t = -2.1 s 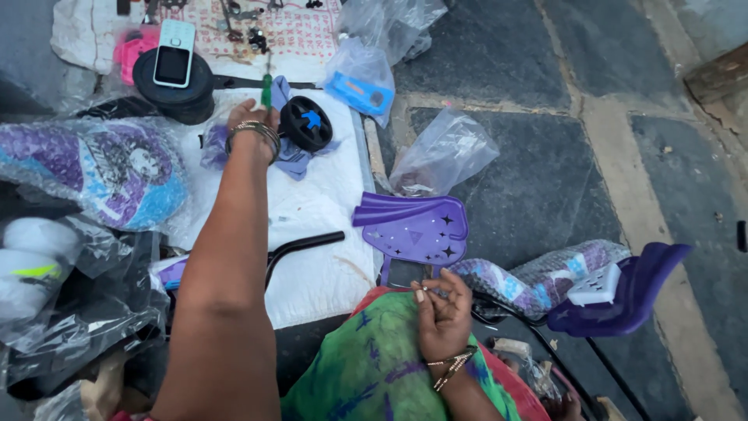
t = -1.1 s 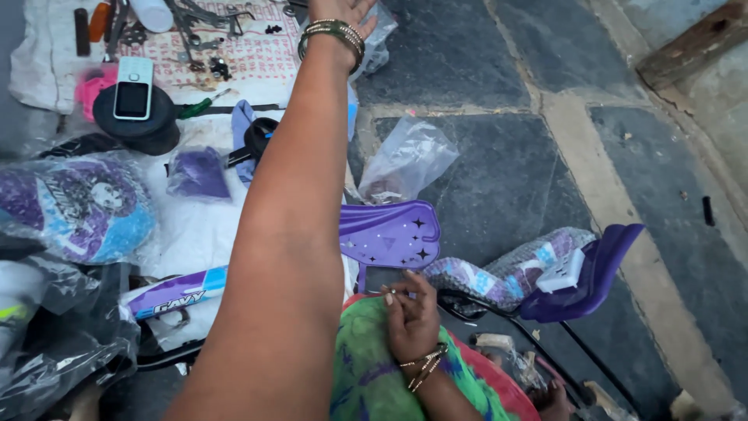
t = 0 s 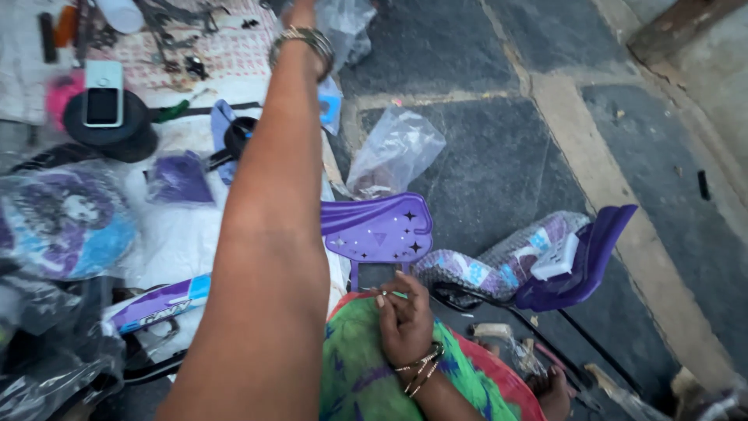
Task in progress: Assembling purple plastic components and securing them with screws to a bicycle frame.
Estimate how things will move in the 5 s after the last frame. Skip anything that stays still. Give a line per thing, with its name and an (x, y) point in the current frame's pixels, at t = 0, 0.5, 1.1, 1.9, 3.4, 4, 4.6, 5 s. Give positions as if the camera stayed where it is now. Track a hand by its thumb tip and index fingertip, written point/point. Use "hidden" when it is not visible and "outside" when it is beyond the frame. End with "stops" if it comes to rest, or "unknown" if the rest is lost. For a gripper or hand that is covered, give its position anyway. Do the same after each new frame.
red-handled screwdriver: hidden hidden (461, 289) outside (529, 269) (540, 264) (546, 248) (545, 250)
purple plastic guard on black bicycle carrier: (586, 261) (586, 261) (586, 261) (586, 261) (586, 261) (595, 282) (550, 269) (548, 271)
small metal screw: (385, 294) hidden hidden outside (542, 347) hidden hidden hidden
right hand: (382, 302)/(398, 275) (375, 317)/(387, 290) (472, 353)/(498, 338) outside (547, 353)/(542, 344) (498, 314)/(492, 310) (518, 327)/(518, 323) (520, 328)/(516, 321)

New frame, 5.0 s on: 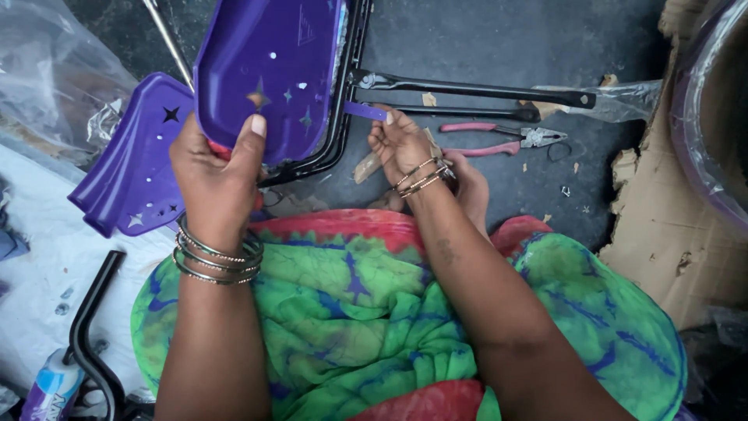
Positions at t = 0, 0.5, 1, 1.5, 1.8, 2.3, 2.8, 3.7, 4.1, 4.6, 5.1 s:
red-handled screwdriver: (187, 77) (185, 79) (184, 81) (195, 64) (197, 64) (206, 248) (345, 156) stops
purple plastic guard on black bicycle carrier: (276, 67) (274, 68) (271, 66) (278, 66) (278, 64) (296, 62) (281, 62) stops
left hand: (258, 121)/(250, 103) (257, 123)/(250, 106) (255, 122)/(248, 107) (263, 124)/(253, 102) (264, 123)/(256, 101) (262, 195)/(212, 183) (364, 144)/(350, 114) stops

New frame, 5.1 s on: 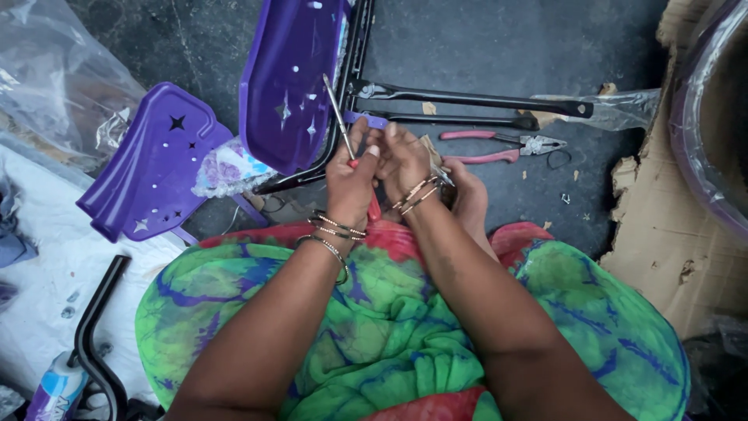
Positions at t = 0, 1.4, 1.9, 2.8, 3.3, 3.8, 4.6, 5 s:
red-handled screwdriver: (353, 160) (358, 147) (369, 165) stops
purple plastic guard on black bicycle carrier: (293, 75) (295, 78) (297, 84) (300, 88) stops
left hand: (378, 148)/(365, 119) (375, 131)/(380, 134) (375, 131)/(380, 141) (375, 132)/(379, 141) (375, 133)/(377, 140) (378, 133)/(375, 141) (376, 132)/(373, 143) (374, 134)/(367, 146)

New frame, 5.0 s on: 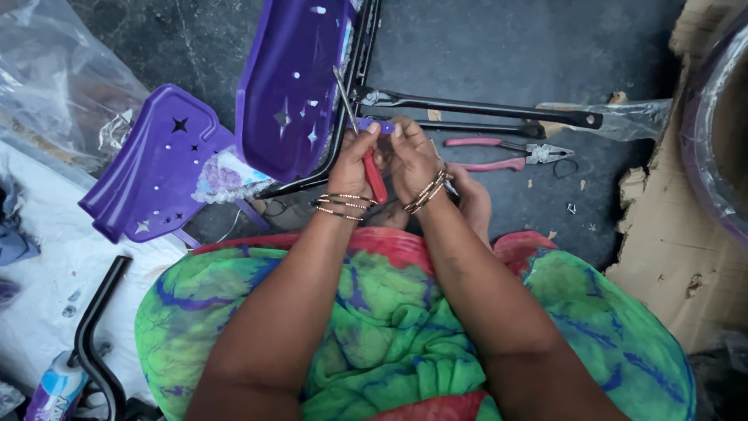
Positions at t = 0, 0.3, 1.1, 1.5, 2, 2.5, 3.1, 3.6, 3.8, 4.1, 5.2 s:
red-handled screwdriver: (367, 157) (369, 157) (370, 156) (369, 156) (368, 156) (361, 138) (261, 143) (296, 185) (307, 189) (295, 178) (238, 147)
purple plastic guard on black bicycle carrier: (294, 80) (292, 77) (293, 80) (293, 82) (294, 80) (293, 67) (306, 55) (291, 63) (304, 70) (288, 69) (309, 61)
small metal screw: (387, 127) (387, 125) (387, 123) (387, 122) hidden hidden (386, 102) (353, 106) hidden hidden hidden
left hand: (374, 126)/(367, 138) (375, 125)/(368, 137) (377, 125)/(374, 137) (375, 124)/(371, 137) (373, 122)/(368, 137) (382, 125)/(382, 130) (283, 137)/(268, 98) (286, 132)/(301, 133) (298, 137)/(311, 140) (278, 132)/(315, 147) (290, 163)/(276, 126)
right hand: (395, 129)/(390, 122) (397, 119)/(384, 122) (401, 117)/(387, 123) (393, 126)/(389, 121) (395, 123)/(386, 122) (397, 115)/(389, 117) (389, 115)/(390, 105) (359, 112)/(365, 97) (355, 110)/(362, 95) (362, 110)/(368, 97) (378, 146)/(344, 94)

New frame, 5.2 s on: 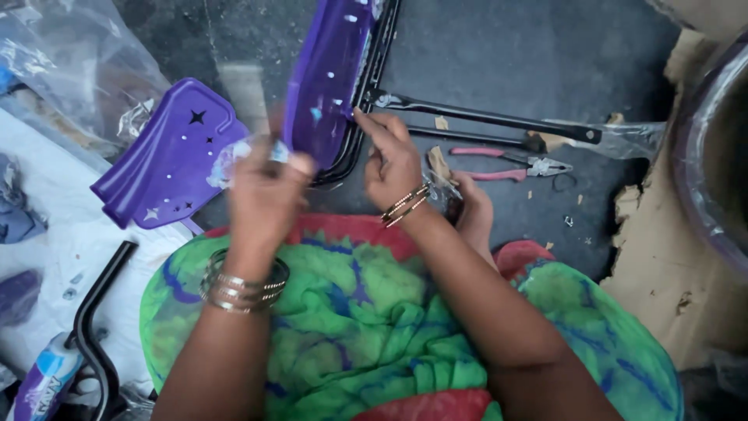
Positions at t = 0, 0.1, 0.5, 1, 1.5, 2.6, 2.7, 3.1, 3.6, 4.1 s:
red-handled screwdriver: (259, 146) (283, 147) (384, 152) (383, 138) (410, 167) (432, 140) (440, 129) (443, 152) (434, 150) (435, 151)
purple plastic guard on black bicycle carrier: (331, 77) (335, 78) (341, 77) (332, 86) (349, 77) (330, 65) (329, 63) (335, 65) stops
left hand: (306, 165)/(295, 131) (261, 184)/(257, 147) (364, 124)/(402, 112) (385, 125)/(404, 108) (377, 255)/(331, 218) (344, 119)/(325, 118) stops
right hand: (383, 159)/(357, 109) (387, 161)/(359, 113) (390, 150)/(385, 119) (376, 189)/(362, 136) (375, 176)/(360, 123) (393, 165)/(395, 113) (418, 160)/(430, 120) (455, 171)/(458, 148) (450, 169)/(452, 148) (454, 167)/(450, 151)

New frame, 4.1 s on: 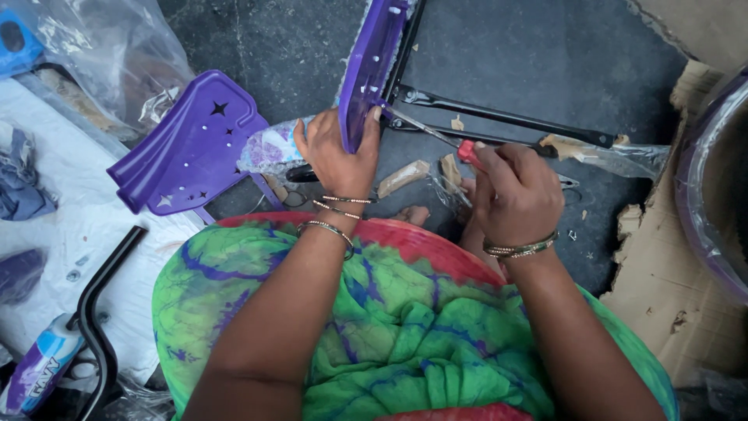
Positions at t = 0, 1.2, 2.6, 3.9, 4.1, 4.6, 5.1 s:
red-handled screwdriver: (465, 150) (468, 132) (468, 135) (464, 146) (466, 140) (466, 148) (464, 141)
left hand: (377, 113)/(361, 116) (374, 121)/(362, 118) (373, 120)/(364, 112) (370, 127)/(363, 111) stops
right hand: (481, 166)/(480, 150) (483, 139)/(482, 125) (474, 138)/(485, 126) (470, 157)/(471, 144) (480, 157)/(478, 135) (470, 146)/(469, 151) (470, 141)/(473, 125)

